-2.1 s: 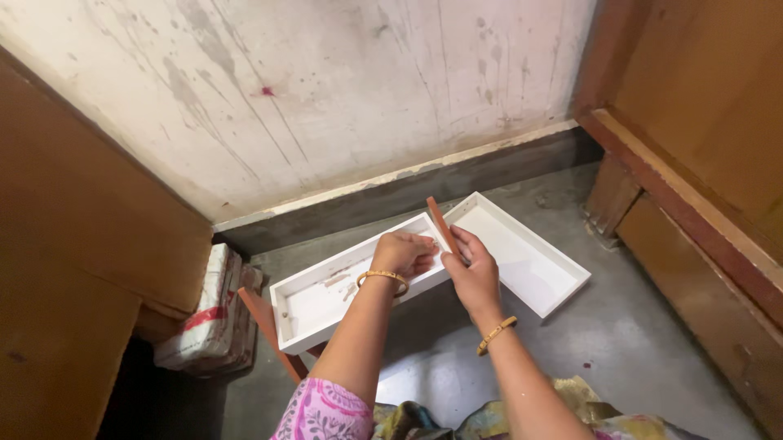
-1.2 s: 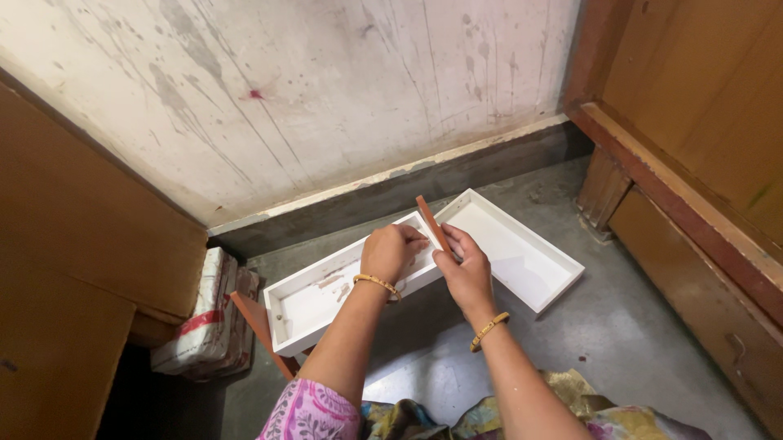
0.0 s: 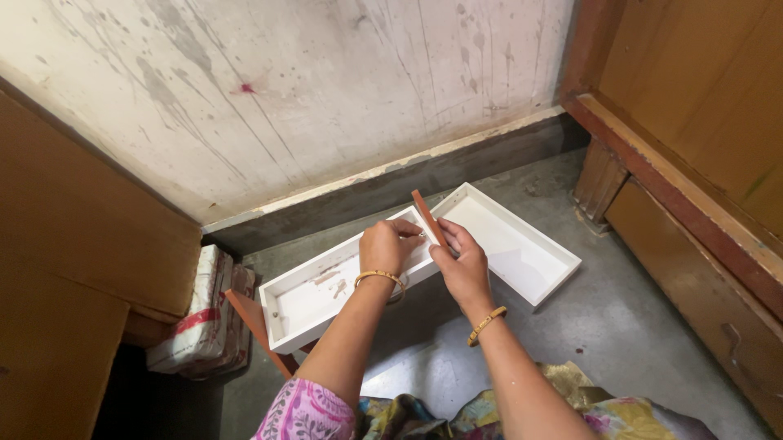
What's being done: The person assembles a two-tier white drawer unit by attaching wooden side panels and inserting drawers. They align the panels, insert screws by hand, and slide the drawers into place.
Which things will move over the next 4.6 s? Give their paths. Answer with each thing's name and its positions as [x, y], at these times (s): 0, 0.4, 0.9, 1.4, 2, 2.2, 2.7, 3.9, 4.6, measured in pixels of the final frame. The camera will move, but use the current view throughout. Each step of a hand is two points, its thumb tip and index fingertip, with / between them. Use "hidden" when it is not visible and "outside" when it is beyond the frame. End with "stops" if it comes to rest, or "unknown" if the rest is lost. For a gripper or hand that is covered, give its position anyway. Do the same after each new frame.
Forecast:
left hand: [420, 239]/[417, 232] [422, 239]/[419, 236] [422, 234]/[419, 243] [424, 240]/[418, 238] [410, 240]/[416, 235] [405, 234]/[413, 228] [408, 237]/[419, 236] [424, 238]/[419, 239] [423, 237]/[420, 238]

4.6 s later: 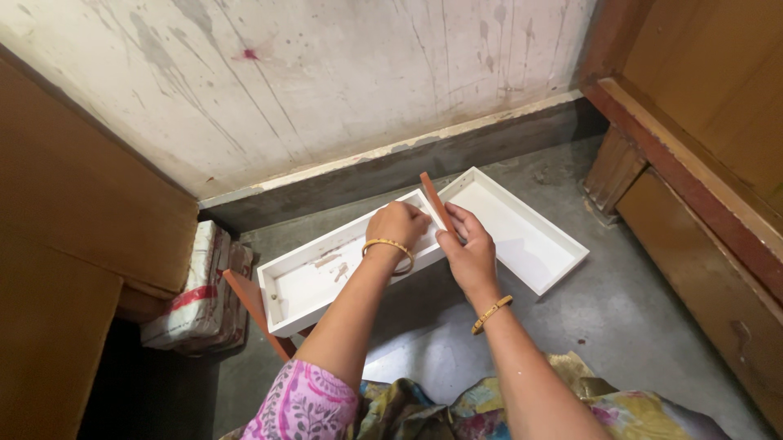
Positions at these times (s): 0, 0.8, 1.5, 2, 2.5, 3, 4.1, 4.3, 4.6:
white tray rack with brown wooden side panels: [350, 263] [358, 263] [376, 260] [374, 260] [367, 266] [373, 261] [373, 269] stops
left hand: [428, 219]/[424, 221] [427, 230]/[422, 227] [262, 331]/[259, 327] [271, 328]/[273, 327] [238, 312]/[244, 319] [388, 235]/[387, 242] [461, 247]/[444, 246] [461, 246]/[446, 246] [459, 248]/[450, 244]
right hand: [440, 232]/[447, 205] [448, 231]/[454, 204] [446, 232]/[451, 207] [447, 237]/[453, 213] [444, 237]/[447, 219] [467, 236]/[469, 236] [478, 246]/[476, 240] stops

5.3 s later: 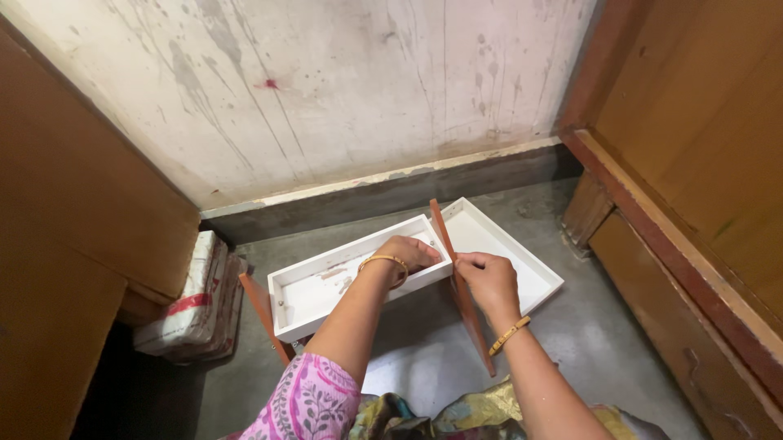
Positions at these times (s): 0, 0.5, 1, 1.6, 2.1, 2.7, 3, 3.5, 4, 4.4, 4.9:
left hand: [437, 264]/[437, 259] [438, 265]/[427, 253] [439, 264]/[428, 254] [433, 260]/[425, 259] [438, 264]/[428, 256] [434, 252]/[426, 247] [430, 251]/[427, 252] [427, 240]/[425, 239] [431, 259]/[421, 260] [440, 266]/[424, 270] [439, 263]/[427, 270]

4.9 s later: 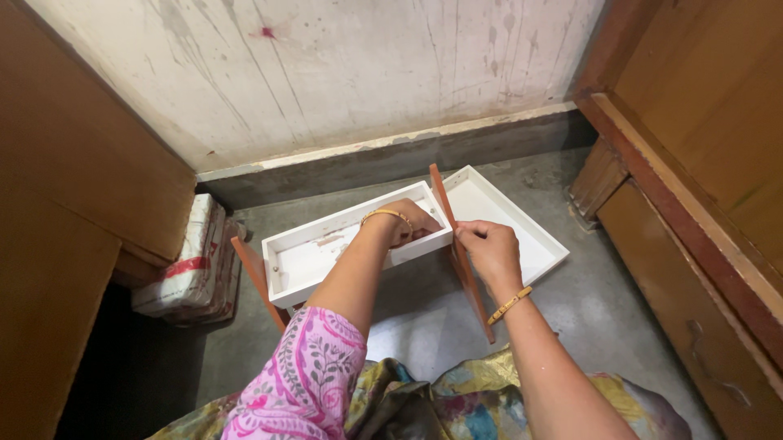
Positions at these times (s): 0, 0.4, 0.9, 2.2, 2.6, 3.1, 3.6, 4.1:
white tray rack with brown wooden side panels: [356, 244] [357, 245] [351, 236] [313, 201] stops
loose white rectangular tray: [499, 221] [499, 221] [499, 221] [491, 200] [381, 243] [331, 297] [368, 296] [366, 296]
left hand: [441, 231]/[429, 238] [440, 233]/[439, 231] [301, 297]/[251, 292] [307, 310]/[287, 293] [270, 302]/[287, 270] [283, 302]/[277, 297] [297, 293]/[271, 296] [295, 298]/[264, 294]
right hand: [459, 230]/[457, 226] [462, 230]/[460, 227] [445, 252]/[458, 249] [535, 204]/[541, 220] [383, 309]/[398, 293] [389, 306]/[374, 285] [443, 270]/[452, 256] [436, 259]/[453, 257]

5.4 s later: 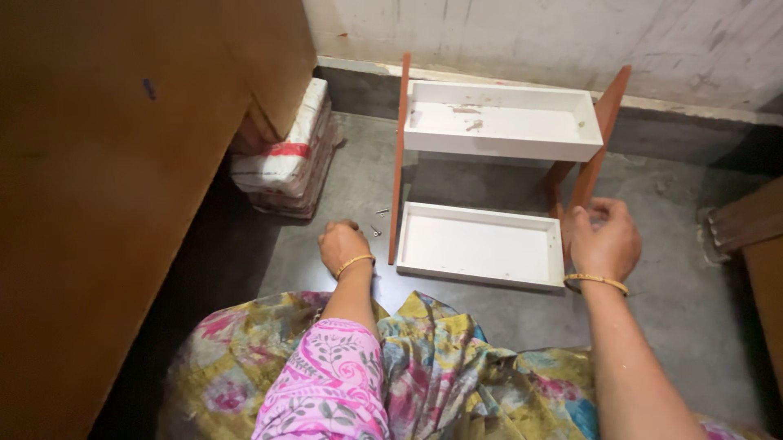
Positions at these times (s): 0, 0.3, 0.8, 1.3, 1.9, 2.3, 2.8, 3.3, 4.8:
small metal screw: hidden hidden [380, 240] [383, 238] [518, 248] hidden hidden hidden hidden
left hand: [356, 232]/[356, 229] [358, 232]/[358, 232] [361, 240]/[364, 242] [381, 239]/[379, 236] [501, 240]/[501, 235] [541, 259]/[535, 239] [517, 276]/[520, 277] [524, 272]/[524, 275] [523, 271]/[526, 271]
right hand: [579, 211]/[596, 207] [612, 208]/[631, 201] [577, 225]/[583, 217] [559, 232]/[562, 225] [518, 222]/[510, 224] [562, 233]/[557, 230] [601, 225]/[605, 222] [591, 225]/[595, 222] [567, 238]/[593, 209]

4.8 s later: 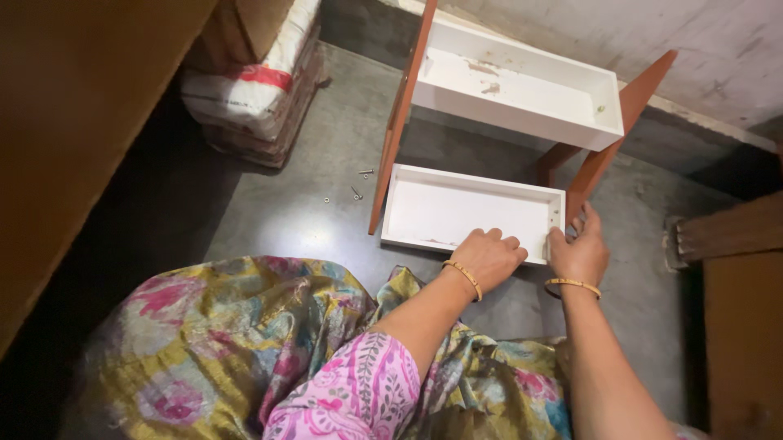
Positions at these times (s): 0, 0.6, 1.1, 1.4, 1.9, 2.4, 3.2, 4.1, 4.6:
white tray rack with brown wooden side panels: [516, 88] [516, 88] [516, 88] [516, 88] [526, 93] [520, 92] [527, 86] [532, 84] [533, 84]
left hand: [510, 259]/[511, 259] [350, 142]/[352, 142] [359, 194]/[353, 195] [349, 194]/[349, 197] [387, 188]/[383, 191] [539, 209]/[538, 215] [544, 206]/[543, 208] [548, 211]/[558, 210] [555, 203]/[565, 196]
right hand: [556, 229]/[587, 203] [528, 193]/[537, 179] [544, 196]/[547, 183] [609, 203]/[618, 192] [586, 218]/[582, 215] [563, 221]/[577, 213] stops

